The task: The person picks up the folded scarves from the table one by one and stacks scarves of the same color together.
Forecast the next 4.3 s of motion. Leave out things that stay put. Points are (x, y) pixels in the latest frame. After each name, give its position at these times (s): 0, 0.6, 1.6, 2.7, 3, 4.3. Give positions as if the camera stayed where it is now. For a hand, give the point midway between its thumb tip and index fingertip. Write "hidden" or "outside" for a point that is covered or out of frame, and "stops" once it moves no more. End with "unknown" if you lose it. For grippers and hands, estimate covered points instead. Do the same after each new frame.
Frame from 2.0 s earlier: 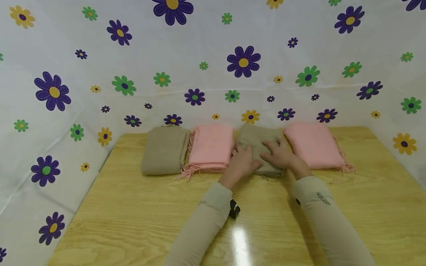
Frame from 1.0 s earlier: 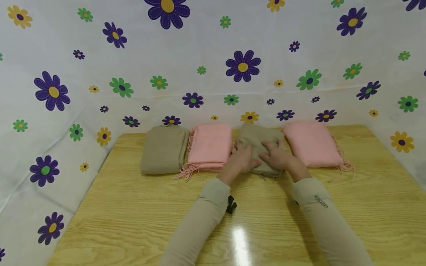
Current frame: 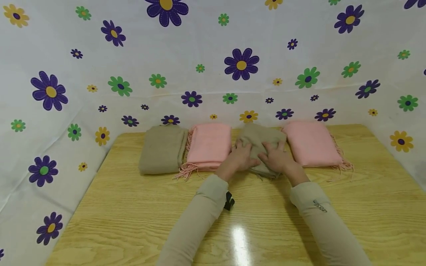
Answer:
right hand: (252, 146) (253, 145) (255, 137) stops

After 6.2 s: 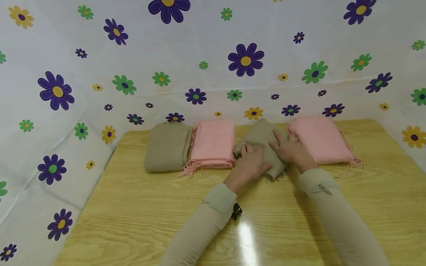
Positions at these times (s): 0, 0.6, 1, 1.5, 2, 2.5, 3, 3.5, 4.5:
right hand: (263, 134) (265, 135) (267, 137) (270, 140) (267, 140) (262, 140) stops

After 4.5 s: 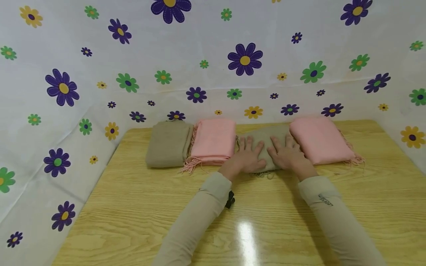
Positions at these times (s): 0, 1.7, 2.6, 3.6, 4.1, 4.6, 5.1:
folded khaki scarf: (265, 148) (266, 149) (269, 149) (270, 151) (268, 154) stops
right hand: (261, 141) (259, 142) (266, 142) (267, 141) (266, 147) stops

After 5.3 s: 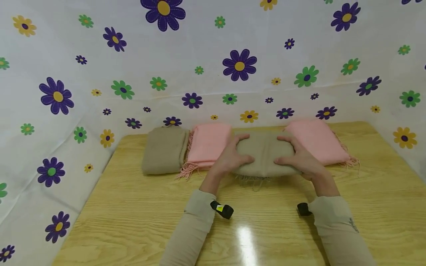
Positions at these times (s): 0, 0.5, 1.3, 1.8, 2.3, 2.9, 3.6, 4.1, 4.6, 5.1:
folded khaki scarf: (264, 154) (266, 146) (261, 148) (261, 150) (256, 152) (253, 155) (248, 157) (248, 157) (243, 159) (242, 159)
left hand: (243, 145) (240, 138) (235, 138) (234, 142) (230, 144) (228, 148) (224, 149) (223, 148) (219, 150) (217, 151)
right hand: (266, 147) (270, 139) (266, 140) (265, 141) (261, 144) (258, 146) (254, 148) (252, 147) (249, 150) (246, 151)

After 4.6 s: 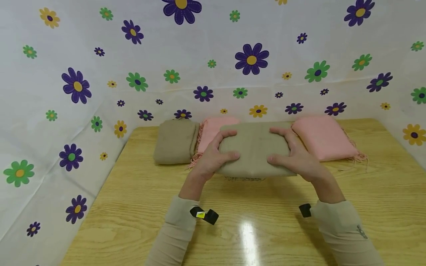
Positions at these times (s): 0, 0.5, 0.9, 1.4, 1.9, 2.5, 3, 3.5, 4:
folded khaki scarf: (254, 151) (252, 151) (249, 152) (246, 152) (240, 153) (239, 153) (237, 155) (231, 156) (221, 162)
left hand: (230, 142) (228, 143) (225, 145) (222, 144) (216, 146) (215, 146) (213, 147) (208, 148) (199, 153)
right hand: (259, 142) (257, 143) (254, 144) (250, 143) (244, 144) (243, 146) (241, 147) (236, 149) (228, 158)

